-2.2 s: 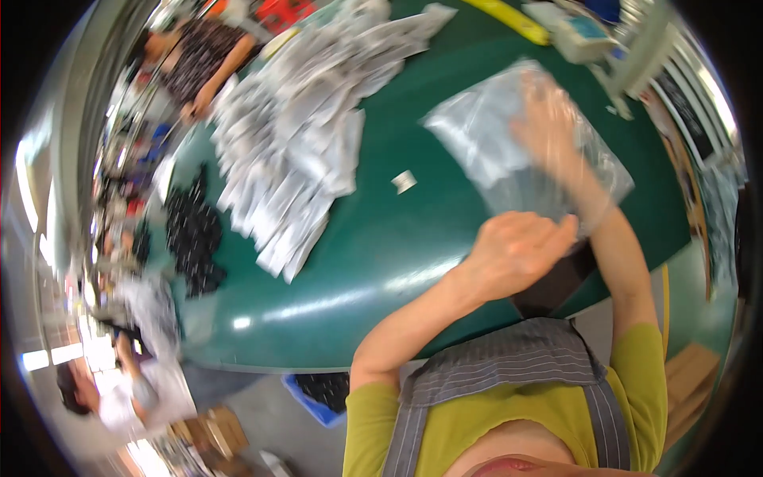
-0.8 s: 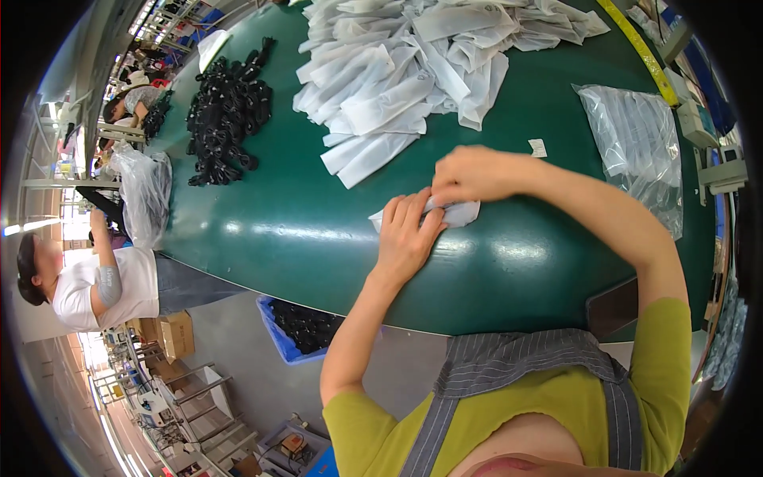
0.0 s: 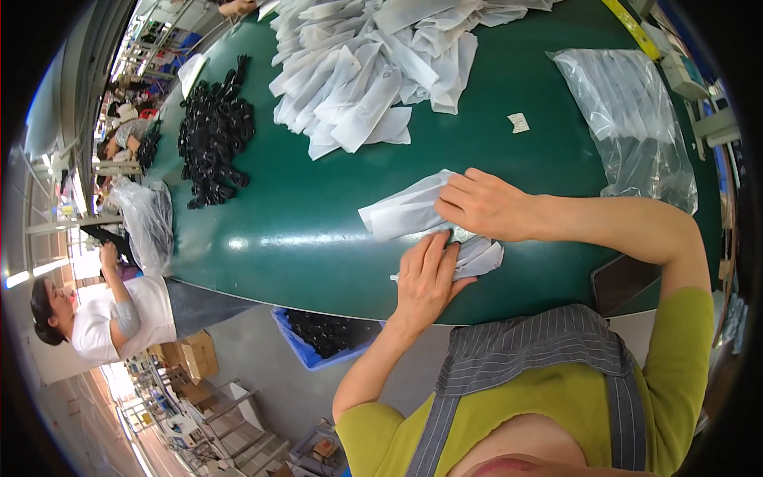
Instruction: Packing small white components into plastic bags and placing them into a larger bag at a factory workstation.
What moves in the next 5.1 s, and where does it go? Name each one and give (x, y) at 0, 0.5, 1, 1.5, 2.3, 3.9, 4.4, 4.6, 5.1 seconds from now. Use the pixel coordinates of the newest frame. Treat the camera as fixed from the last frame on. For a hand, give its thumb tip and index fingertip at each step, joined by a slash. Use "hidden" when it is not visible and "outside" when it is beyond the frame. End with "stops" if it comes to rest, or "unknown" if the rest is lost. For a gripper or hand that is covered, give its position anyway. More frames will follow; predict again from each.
large clear plastic bag: (628, 125) (628, 125) (628, 125) (628, 125) (628, 125) (650, 119) (645, 124) (644, 122) (629, 95)
bundle of small white pouches: (453, 258) (453, 245) (470, 240) (475, 211) (642, 326) (613, 91) (640, 119) hidden hidden
left hand: (473, 277)/(455, 243) (468, 269)/(438, 227) (488, 270)/(456, 218) (503, 236)/(460, 195) (598, 255)/(620, 213) (699, 223)/(713, 218) (636, 168)/(631, 173) (649, 173)/(654, 190) (356, 73)/(337, 57)
right hand: (458, 220)/(451, 211) (438, 200)/(426, 193) (426, 149)/(419, 146) (512, 260)/(513, 220) (641, 356)/(643, 280) (586, 83)/(605, 57) (641, 146)/(635, 132) (619, 124)/(606, 127) (651, 184)/(642, 161)

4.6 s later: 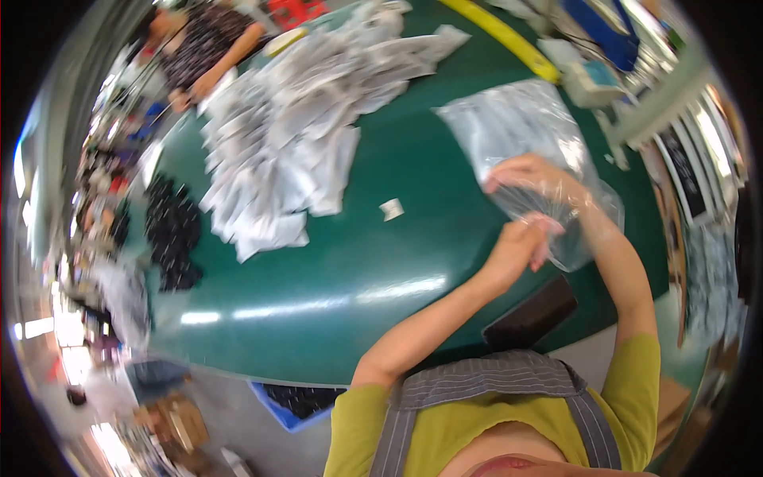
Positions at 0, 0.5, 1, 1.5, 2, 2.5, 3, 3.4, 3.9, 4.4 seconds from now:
large clear plastic bag: (533, 165) (507, 146) (504, 152) stops
bundle of small white pouches: hidden (290, 231) (290, 231) (343, 297) (346, 312) (318, 337) (334, 327) (335, 313) (338, 327) (346, 334)
left hand: (541, 218)/(555, 230) (267, 179)/(252, 166) (310, 216)/(295, 203) (291, 301)/(280, 286) (314, 340)/(312, 335) (299, 362)/(290, 357) (334, 338)/(327, 322) (348, 330)/(342, 315) (352, 341)/(339, 321) (363, 344)/(350, 324)
right hand: (505, 176)/(496, 181) (546, 227)/(534, 206) (350, 278)/(338, 267) (378, 289)/(368, 276) (304, 293)/(289, 282) (293, 329)/(288, 328) (342, 289)/(325, 288) (341, 236)/(328, 237) (357, 261)/(346, 253) (344, 314)/(344, 300)

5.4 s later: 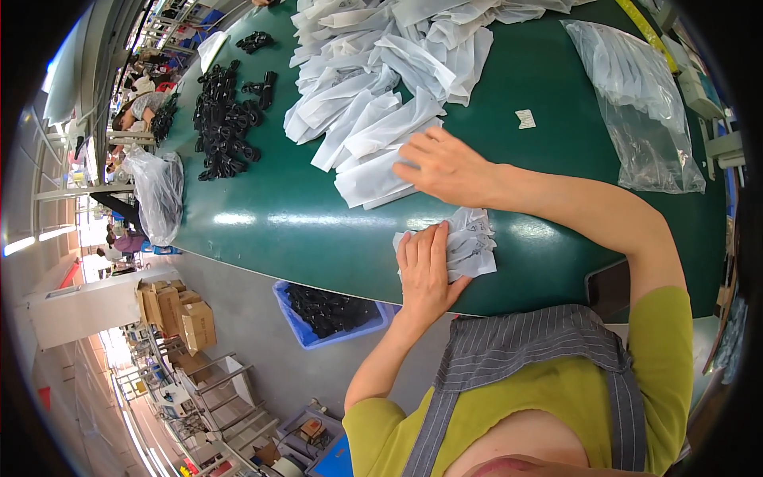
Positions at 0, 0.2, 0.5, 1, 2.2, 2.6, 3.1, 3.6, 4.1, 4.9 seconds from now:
large clear plastic bag: (638, 107) (638, 107) (638, 107) (638, 107) (654, 107) (646, 110) (627, 108) stops
bundle of small white pouches: (451, 247) (449, 255) (446, 253) (444, 254) (669, 208) (661, 171) (638, 135) hidden hidden hidden
bundle of small white pouches: hidden hidden hidden hidden hidden hidden (381, 189) (379, 189) (398, 219) (425, 212)
left hand: (463, 274)/(442, 226) (461, 285)/(438, 231) (459, 283)/(438, 231) (459, 280)/(439, 230) (635, 166)/(649, 155) (640, 176)/(664, 172) (588, 196)/(596, 165) (351, 203)/(349, 203) (422, 228)/(410, 200) (441, 225)/(443, 205)
right hand: (421, 183)/(405, 167) (451, 182)/(438, 159) (450, 189)/(442, 179) (459, 213)/(452, 204) (646, 246)/(680, 199) (650, 197)/(674, 166) (654, 163)/(661, 140) (407, 204)/(386, 184) (437, 219)/(425, 207) (433, 163)/(424, 154)

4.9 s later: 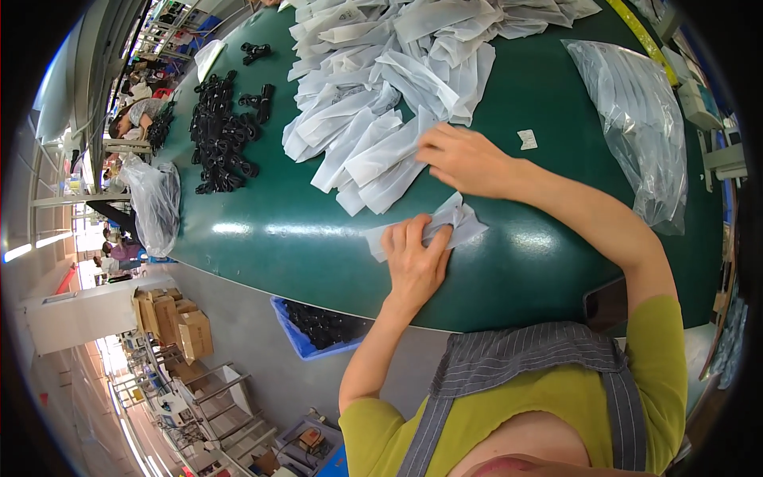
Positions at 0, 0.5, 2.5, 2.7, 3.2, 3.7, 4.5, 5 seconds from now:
large clear plastic bag: (634, 126) (634, 126) (673, 141) (676, 144) (640, 140) stops
bundle of small white pouches: (429, 231) (438, 238) (658, 233) (664, 194) (647, 180) hidden hidden hidden
left hand: (444, 244)/(447, 224) (447, 250)/(439, 222) (649, 196)/(659, 192) (666, 207)/(680, 203) (554, 195)/(563, 149) (400, 139)/(373, 111) (410, 136)/(402, 110) (361, 226)/(365, 218)
right hand: (438, 181)/(429, 173) (444, 218)/(434, 211) (641, 264)/(660, 211) (659, 196)/(642, 170) (629, 202)/(643, 166) (423, 117)/(413, 88) (408, 203)/(406, 159) (485, 136)/(485, 131)

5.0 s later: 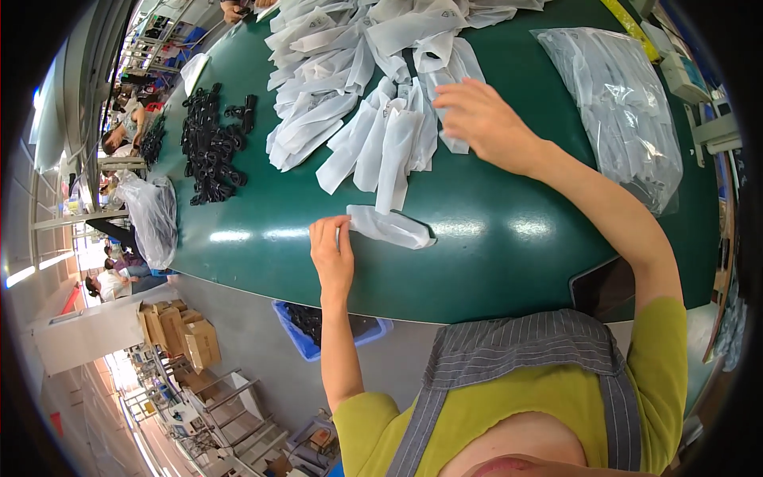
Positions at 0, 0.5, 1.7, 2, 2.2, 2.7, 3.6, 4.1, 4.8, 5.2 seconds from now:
bundle of small white pouches: (390, 227) (389, 226) (395, 228) (464, 259) (443, 230) (453, 241) (459, 224) (465, 219) (465, 232) (650, 229)
left hand: (344, 227)/(347, 218) (345, 221)/(339, 218) (358, 220)/(355, 219) (410, 255)/(402, 255) (389, 245)/(388, 239) (452, 246)/(463, 226) (473, 243)/(461, 213) (480, 243)/(456, 198) (466, 262)/(429, 192) (592, 240)/(615, 182)
right hand: (454, 129)/(454, 123) (489, 100)/(491, 111) (488, 128)/(494, 136) (443, 153)/(446, 152) (438, 184)/(434, 174) (490, 204)/(483, 192) (422, 179)/(412, 168) (408, 111)/(400, 106) (480, 260)/(451, 217) (636, 283)/(674, 242)

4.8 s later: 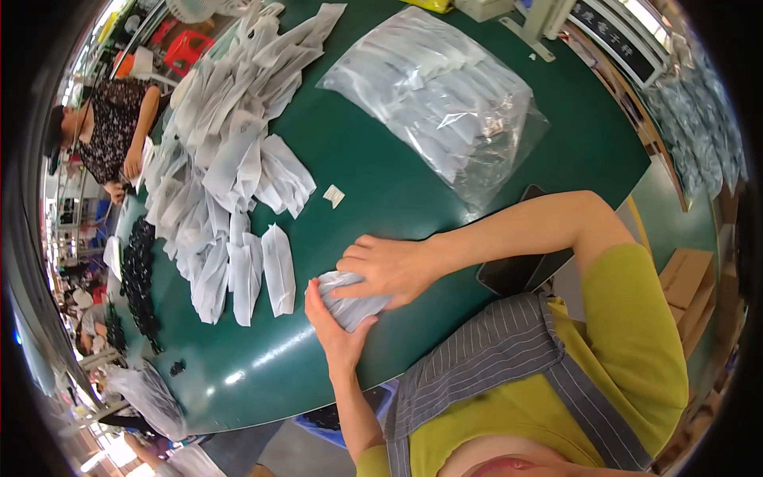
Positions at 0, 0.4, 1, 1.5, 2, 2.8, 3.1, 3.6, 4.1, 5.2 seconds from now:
large clear plastic bag: (435, 101) (435, 101) (443, 87) (429, 93) (413, 95) (413, 95) (413, 95) (413, 95) (413, 95) (445, 78)
bundle of small white pouches: (355, 298) (524, 170) (502, 103) hidden hidden hidden hidden hidden hidden hidden
bundle of small white pouches: hidden hidden hidden hidden (362, 225) (369, 278) (393, 273) (382, 258) (382, 258) (544, 174)
left hand: (382, 315)/(314, 281) (469, 229)/(441, 170) (528, 143)/(527, 136) (305, 166)/(274, 162) (364, 254)/(356, 234) (397, 279)/(386, 263) (419, 277)/(401, 256) (411, 270)/(369, 246) (410, 281)/(359, 247) (466, 175)/(463, 127)
right hand: (393, 306)/(338, 293) (545, 227)/(552, 163) (479, 107)/(487, 64) (540, 142)/(527, 123) (404, 231)/(378, 219) (378, 233)/(364, 223) (388, 220)/(370, 212) (336, 216)/(320, 214) (311, 181)/(298, 179) (562, 231)/(561, 167)

